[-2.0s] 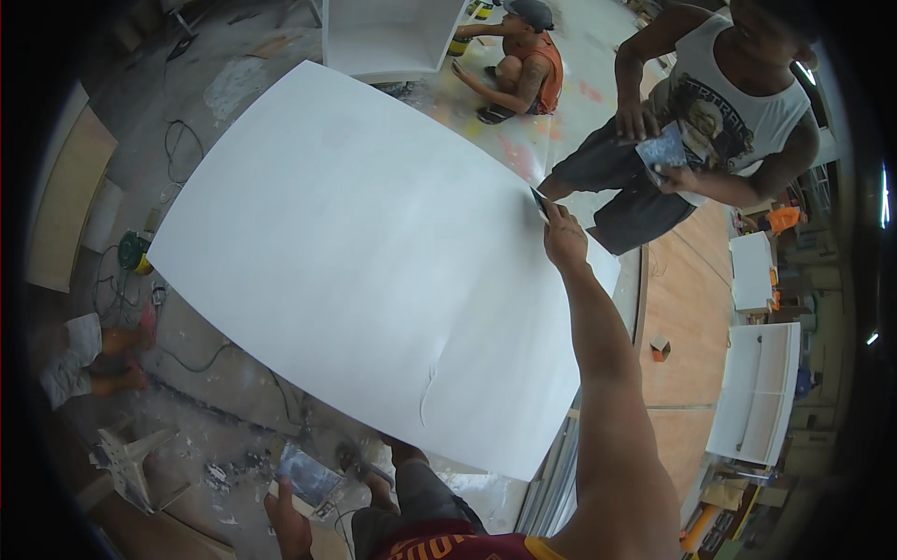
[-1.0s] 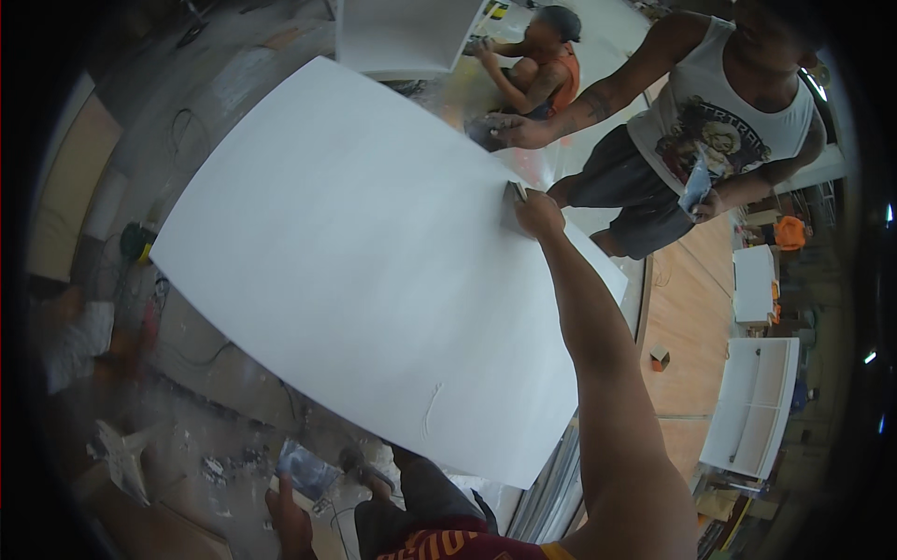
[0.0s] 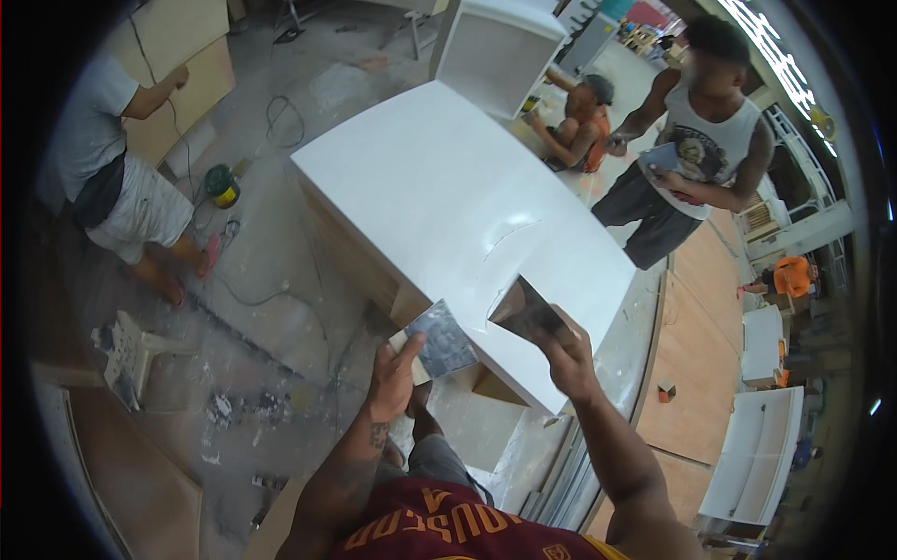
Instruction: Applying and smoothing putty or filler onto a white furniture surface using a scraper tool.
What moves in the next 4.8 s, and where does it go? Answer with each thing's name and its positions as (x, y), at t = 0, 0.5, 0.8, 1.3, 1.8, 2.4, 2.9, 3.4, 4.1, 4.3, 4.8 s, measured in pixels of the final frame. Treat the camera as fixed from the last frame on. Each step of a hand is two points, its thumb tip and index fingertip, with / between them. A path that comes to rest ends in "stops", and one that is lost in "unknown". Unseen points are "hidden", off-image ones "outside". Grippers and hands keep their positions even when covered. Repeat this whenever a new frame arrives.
metal putty scraper with wooden grip: (528, 314) (529, 407) (520, 379) (566, 317) (568, 343) (585, 264) (549, 233) (437, 376) (584, 242) (558, 269) (577, 238)
metal putty scraper with wooden grip: (436, 343) (499, 335) (495, 324) (441, 308) (425, 302) (376, 364) (348, 419) (348, 438) (361, 412) (356, 406) (349, 411)
left hand: (418, 338)/(426, 333) (486, 311)/(516, 319) (487, 304)/(508, 313) (430, 329)/(435, 277) (417, 326)/(422, 271) (364, 366)/(360, 343) (329, 417)/(324, 395) (315, 438)/(329, 416) (369, 428)/(335, 394) (360, 416)/(333, 386) (355, 414)/(326, 392)
right hand: (533, 331)/(525, 311) (521, 426)/(520, 403) (514, 398)/(514, 373) (563, 341)/(576, 304) (564, 368)/(579, 333) (586, 274)/(587, 257) (556, 238)/(555, 231) (449, 376)/(436, 360) (587, 256)/(589, 241) (577, 277)/(576, 264) (582, 233)/(586, 240)

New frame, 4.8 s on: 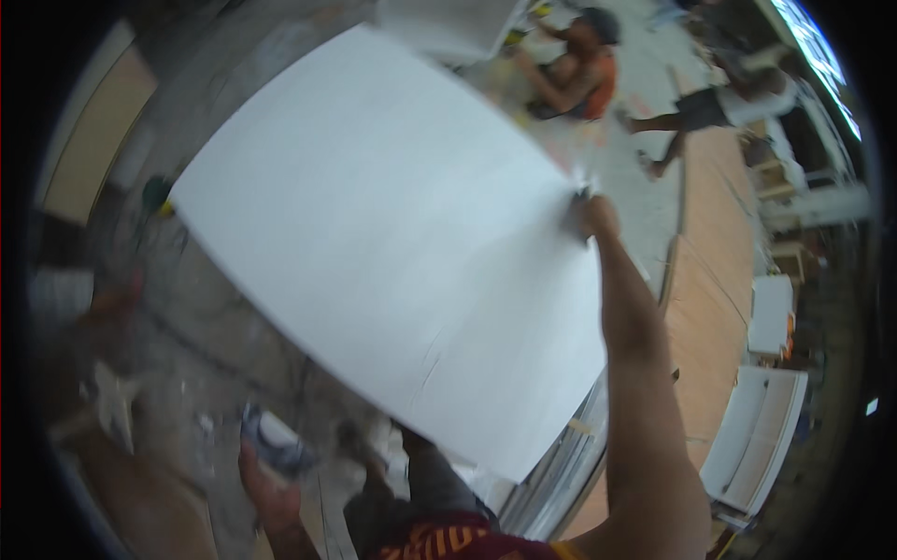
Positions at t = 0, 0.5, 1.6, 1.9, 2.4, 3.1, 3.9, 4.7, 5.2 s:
metal putty scraper with wooden grip: (582, 204) (370, 293) outside outside (586, 239) (461, 237) (598, 233) (596, 215) (449, 310)
metal putty scraper with wooden grip: (276, 442) (292, 473) outside (286, 553) (342, 438) (283, 457) (293, 449) (281, 432) (279, 457)
left hand: (279, 450)/(253, 418) (300, 489)/(253, 468) outside outside/(266, 513) (340, 455)/(308, 420) (276, 468)/(256, 431) (300, 464)/(265, 433) (282, 446)/(258, 404) (246, 452)/(260, 428)
right hand: (589, 200)/(593, 207) (376, 307)/(363, 289) outside outside (588, 257)/(584, 232) (478, 244)/(472, 229) (597, 251)/(588, 225) (601, 219)/(603, 209) (461, 326)/(453, 304)

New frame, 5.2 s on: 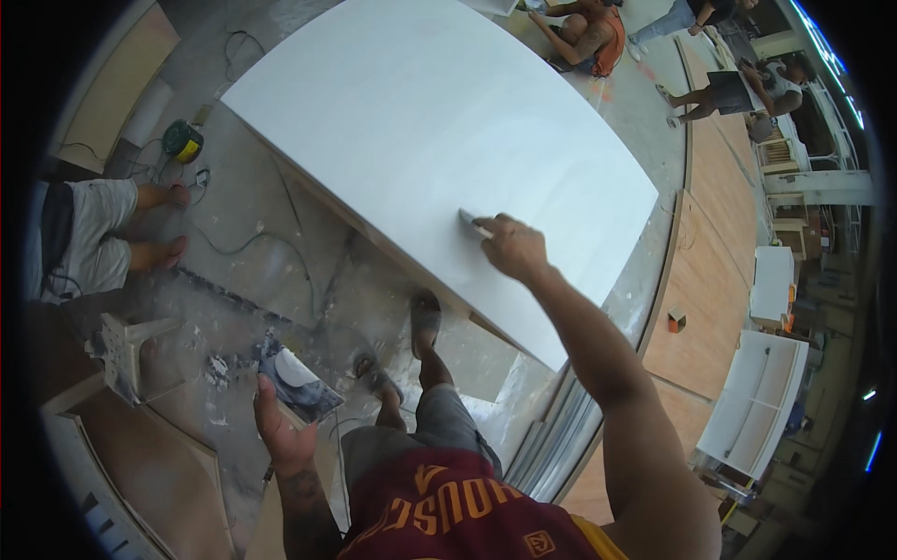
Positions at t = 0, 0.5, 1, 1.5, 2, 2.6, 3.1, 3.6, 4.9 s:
metal putty scraper with wooden grip: (474, 224) (557, 246) (586, 190) (610, 183) (528, 253) (409, 455) outside outside outside
metal putty scraper with wooden grip: (297, 384) (315, 412) (319, 384) (362, 360) (299, 457) (295, 496) outside outside outside
left hand: (261, 380)/(276, 353) (286, 411)/(293, 389) (297, 381)/(302, 353) (322, 369)/(332, 350) (259, 462)/(268, 444) (256, 499)/(270, 468) unknown
right hand: (487, 239)/(477, 218) (563, 263)/(557, 231) (585, 204)/(592, 185) (607, 180)/(607, 171) (545, 260)/(537, 242) (421, 470)/(398, 444) unknown

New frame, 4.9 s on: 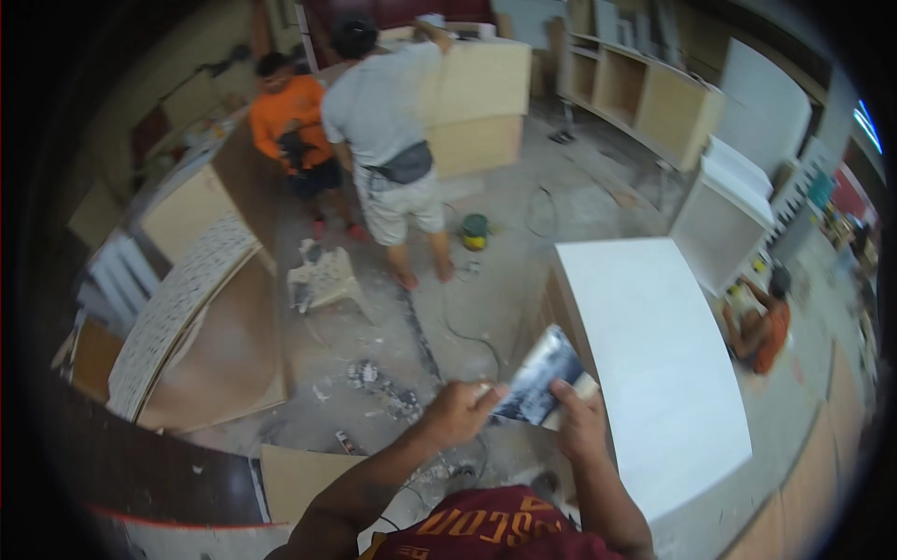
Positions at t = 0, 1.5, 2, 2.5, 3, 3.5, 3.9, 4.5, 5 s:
metal putty scraper with wooden grip: (547, 381) (706, 407) (716, 440) (726, 442) (727, 415) (736, 404) (679, 423) (655, 427) (659, 446)
metal putty scraper with wooden grip: (502, 400) (447, 385) (469, 378) (484, 401) (570, 424) (586, 409) (572, 401) (593, 409) (647, 402)
left hand: (498, 380)/(489, 389) (420, 365)/(429, 393) (437, 361)/(451, 371) (467, 385)/(476, 378) (563, 400)/(562, 405) (577, 386)/(579, 391) (565, 376)/(570, 380) (587, 384)/(593, 391) (641, 384)/(661, 390)
right hand: (556, 383)/(550, 372) (718, 413)/(710, 405) (723, 441)/(716, 429) (730, 441)/(732, 432) (726, 424)/(730, 411) (739, 411)/(737, 405) (683, 429)/(683, 421) (653, 437)/(660, 416) (639, 472)/(653, 447)

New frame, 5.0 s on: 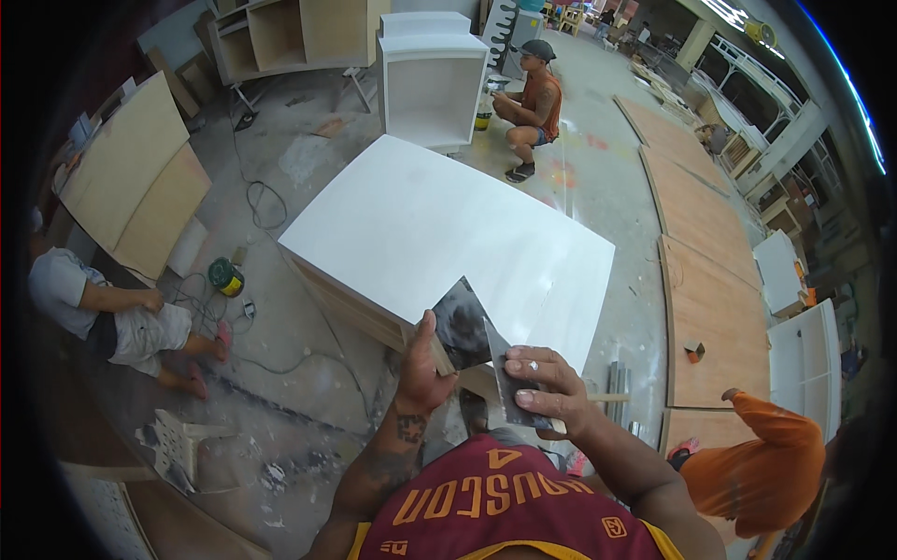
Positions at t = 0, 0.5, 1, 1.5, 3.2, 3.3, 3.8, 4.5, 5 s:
metal putty scraper with wooden grip: (519, 381) (547, 321) (530, 275) (512, 242) (465, 371) (454, 421) (350, 537) (399, 405) (367, 479)
metal putty scraper with wooden grip: (460, 328) (493, 285) (494, 295) (391, 385) (378, 427) (352, 468) (280, 497) (289, 474) (289, 496)
left hand: (432, 320)/(464, 298) (467, 265)/(495, 264) (472, 278)/(487, 278) (373, 372)/(365, 366) (326, 432)/(356, 401) (313, 489)/(331, 437) (239, 505)/(247, 463) (238, 481)/(261, 452) (262, 507)/(287, 496)
right hand: (525, 426)/(512, 392) (546, 355)/(539, 333) (546, 290)/(526, 267) (518, 240)/(519, 239) (480, 390)/(465, 360) (474, 452)/(457, 409) (349, 531)/(305, 530) (406, 415)/(382, 395) (383, 472)/(377, 479)

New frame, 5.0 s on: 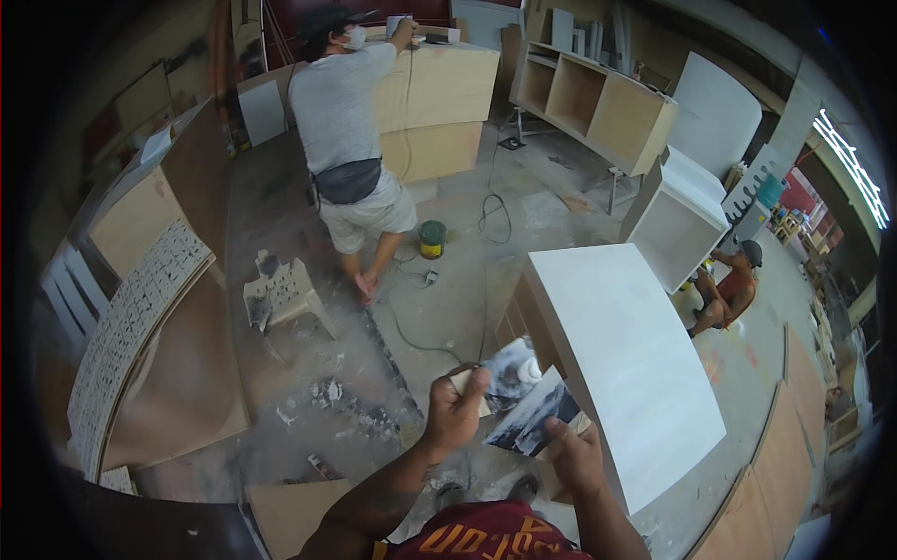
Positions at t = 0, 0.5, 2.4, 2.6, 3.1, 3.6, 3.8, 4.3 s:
metal putty scraper with wooden grip: (538, 417) (567, 395) (648, 398) (641, 388) (631, 377) (646, 386) (666, 415) (711, 443)
metal putty scraper with wooden grip: (505, 377) (487, 410) (494, 329) (484, 324) (487, 328) (514, 332) (535, 336) (627, 368)
left hand: (479, 366)/(491, 379) (477, 384)/(485, 402) (479, 313)/(488, 322) (467, 307)/(479, 313) (472, 313)/(480, 320) (503, 319)/(508, 322) (520, 322)/(526, 326) (620, 352)/(621, 355)
right hand: (556, 419)/(544, 422) (576, 404)/(580, 384) (660, 395)/(656, 385) (650, 383)/(646, 373) (643, 375)/(646, 363) (660, 384)/(661, 373) (676, 412)/(676, 399) (724, 441)/(722, 430)

